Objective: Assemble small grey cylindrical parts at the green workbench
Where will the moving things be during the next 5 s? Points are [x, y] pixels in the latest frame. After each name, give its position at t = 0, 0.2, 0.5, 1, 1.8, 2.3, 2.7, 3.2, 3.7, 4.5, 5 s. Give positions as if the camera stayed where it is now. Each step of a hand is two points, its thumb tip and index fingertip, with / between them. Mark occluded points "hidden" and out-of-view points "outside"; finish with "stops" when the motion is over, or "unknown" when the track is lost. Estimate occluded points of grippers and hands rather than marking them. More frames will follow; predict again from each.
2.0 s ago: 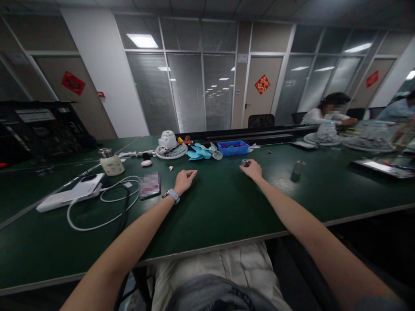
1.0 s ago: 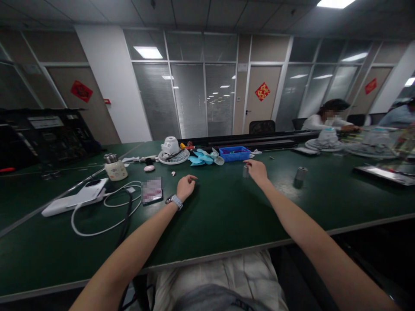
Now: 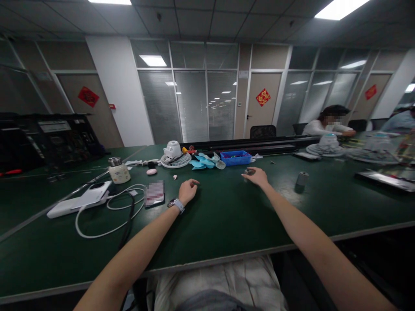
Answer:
small grey metal cylinder: [246, 175] [244, 175] [211, 183] [211, 185] [251, 174] [250, 174] [250, 174] [250, 174] [250, 172] [209, 183] [246, 173]
left hand: [195, 186]/[198, 184] [198, 184]/[199, 183] [207, 182]/[208, 179] [209, 178]/[209, 177] [201, 185]/[201, 183] [193, 184]/[196, 182] [194, 185]/[197, 183] [194, 185]/[197, 183] [196, 185]/[198, 183] [204, 176]/[203, 177] [203, 186]/[202, 184]
right hand: [244, 174]/[248, 169] [238, 177]/[242, 173] [209, 188]/[211, 181] [207, 190]/[209, 181] [246, 176]/[254, 170] [205, 192]/[200, 190] [249, 167]/[244, 165] [251, 168]/[248, 166] [244, 174]/[248, 171] [205, 190]/[207, 182] [241, 174]/[245, 171]

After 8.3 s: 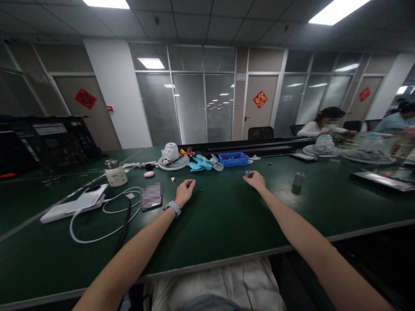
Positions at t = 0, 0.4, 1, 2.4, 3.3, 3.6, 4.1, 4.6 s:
small grey metal cylinder: [248, 175] [248, 176] [248, 176] [248, 176] [210, 186] [209, 187] [230, 173] hidden
left hand: [195, 182]/[194, 182] [192, 182]/[193, 182] [193, 184]/[193, 183] [194, 184]/[194, 184] [208, 182]/[207, 180] [207, 180]/[206, 180] [203, 190]/[201, 188] [190, 181]/[189, 180]
right hand: [244, 176]/[250, 171] [202, 196]/[196, 192] [250, 169]/[245, 164] [248, 169]/[247, 168] [206, 189]/[207, 183] [204, 191]/[206, 184] [226, 175]/[229, 171] [233, 175]/[239, 163]

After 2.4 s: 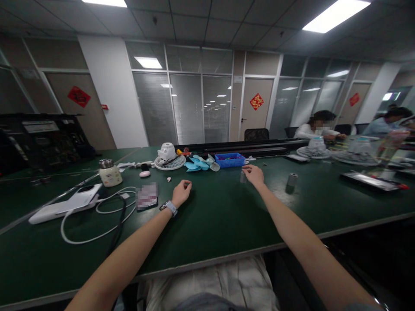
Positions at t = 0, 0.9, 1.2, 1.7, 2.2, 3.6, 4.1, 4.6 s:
small grey metal cylinder: [243, 176] [207, 185] [205, 187] [227, 173] hidden [244, 176] [229, 176] [207, 185]
left hand: [191, 184]/[191, 183] [204, 182]/[204, 179] [204, 180]/[202, 180] [199, 190]/[198, 188] [187, 181]/[186, 180] [190, 183]/[188, 181] [194, 183]/[191, 180] [205, 182]/[205, 180]
right hand: [244, 170]/[243, 168] [202, 188]/[204, 183] [201, 190]/[202, 184] [222, 175]/[225, 171] [229, 175]/[235, 164] [246, 171]/[243, 168] [226, 178]/[229, 173] [203, 191]/[202, 181]

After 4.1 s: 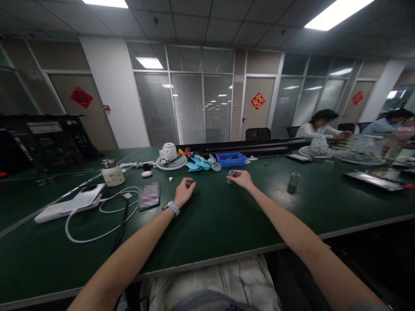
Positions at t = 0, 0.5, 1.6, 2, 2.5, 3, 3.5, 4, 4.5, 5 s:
small grey metal cylinder: [231, 176] [209, 185] [248, 175] [246, 176] [246, 176] [246, 176] [246, 176] [245, 175] [206, 185] [206, 187]
left hand: [195, 183]/[193, 180] [207, 182]/[207, 181] [194, 185]/[194, 185] [190, 186]/[192, 184] [189, 186]/[190, 183] [190, 186]/[191, 184] [190, 187]/[191, 184] [191, 187]/[191, 184] [203, 183]/[203, 181] [204, 178]/[203, 178]
right hand: [228, 178]/[230, 173] [205, 191]/[204, 181] [244, 174]/[249, 172] [216, 183]/[214, 173] [212, 185]/[206, 184] [247, 169]/[242, 167] [247, 170]/[244, 168] [239, 176]/[244, 173] [203, 190]/[204, 184] [202, 191]/[204, 183]

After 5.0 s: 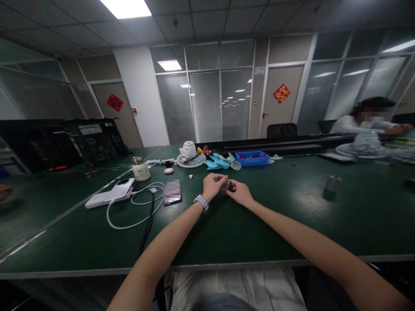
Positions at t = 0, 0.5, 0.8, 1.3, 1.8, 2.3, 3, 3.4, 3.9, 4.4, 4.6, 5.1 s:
small grey metal cylinder: [228, 186] [260, 171] [267, 177] [268, 177] [268, 177] [268, 177] [230, 182] [226, 188] [223, 187] [262, 175] [265, 176] [265, 177]
left hand: [225, 176]/[224, 176] [219, 188]/[218, 187] [210, 179]/[210, 178] [208, 180]/[207, 179] [209, 181]/[208, 179] [210, 181]/[209, 180] [219, 180]/[218, 178] [225, 182]/[225, 180] [218, 180]/[218, 179] [220, 189]/[219, 188] [215, 183]/[215, 183] [210, 183]/[210, 181]
right hand: [223, 189]/[225, 181] [253, 174]/[258, 170] [262, 179]/[270, 171] [224, 189]/[217, 189] [269, 170]/[266, 165] [267, 170]/[264, 167] [229, 187]/[229, 178] [221, 192]/[220, 184] [220, 193]/[221, 183] [255, 176]/[260, 172] [261, 178]/[268, 174] [219, 193]/[212, 190]

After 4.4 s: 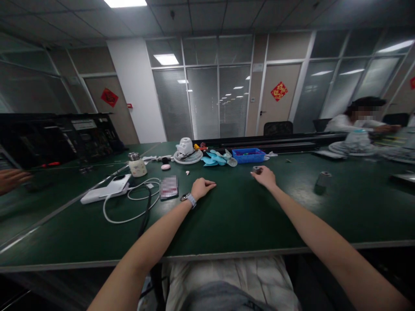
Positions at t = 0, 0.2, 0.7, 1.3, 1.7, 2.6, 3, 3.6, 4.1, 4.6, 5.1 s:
small grey metal cylinder: [257, 172] [260, 173] [260, 174] [260, 174] [260, 174] [222, 180] [219, 182] [260, 171] stops
left hand: [216, 185]/[215, 184] [211, 179]/[212, 180] [207, 180]/[207, 177] [207, 181]/[208, 178] [208, 181]/[208, 179] [218, 177]/[218, 176] [217, 170]/[216, 171] [216, 184]/[216, 183] [210, 181]/[209, 177] [210, 181]/[209, 178] [207, 176]/[207, 174]
right hand: [251, 173]/[256, 169] [256, 175]/[263, 171] [215, 189]/[208, 187] [262, 166]/[258, 165] [261, 166]/[257, 165] [222, 183]/[223, 178] [217, 186]/[218, 180] [254, 172]/[259, 169] [218, 186]/[213, 181] [258, 164]/[252, 162] [262, 166]/[256, 165]

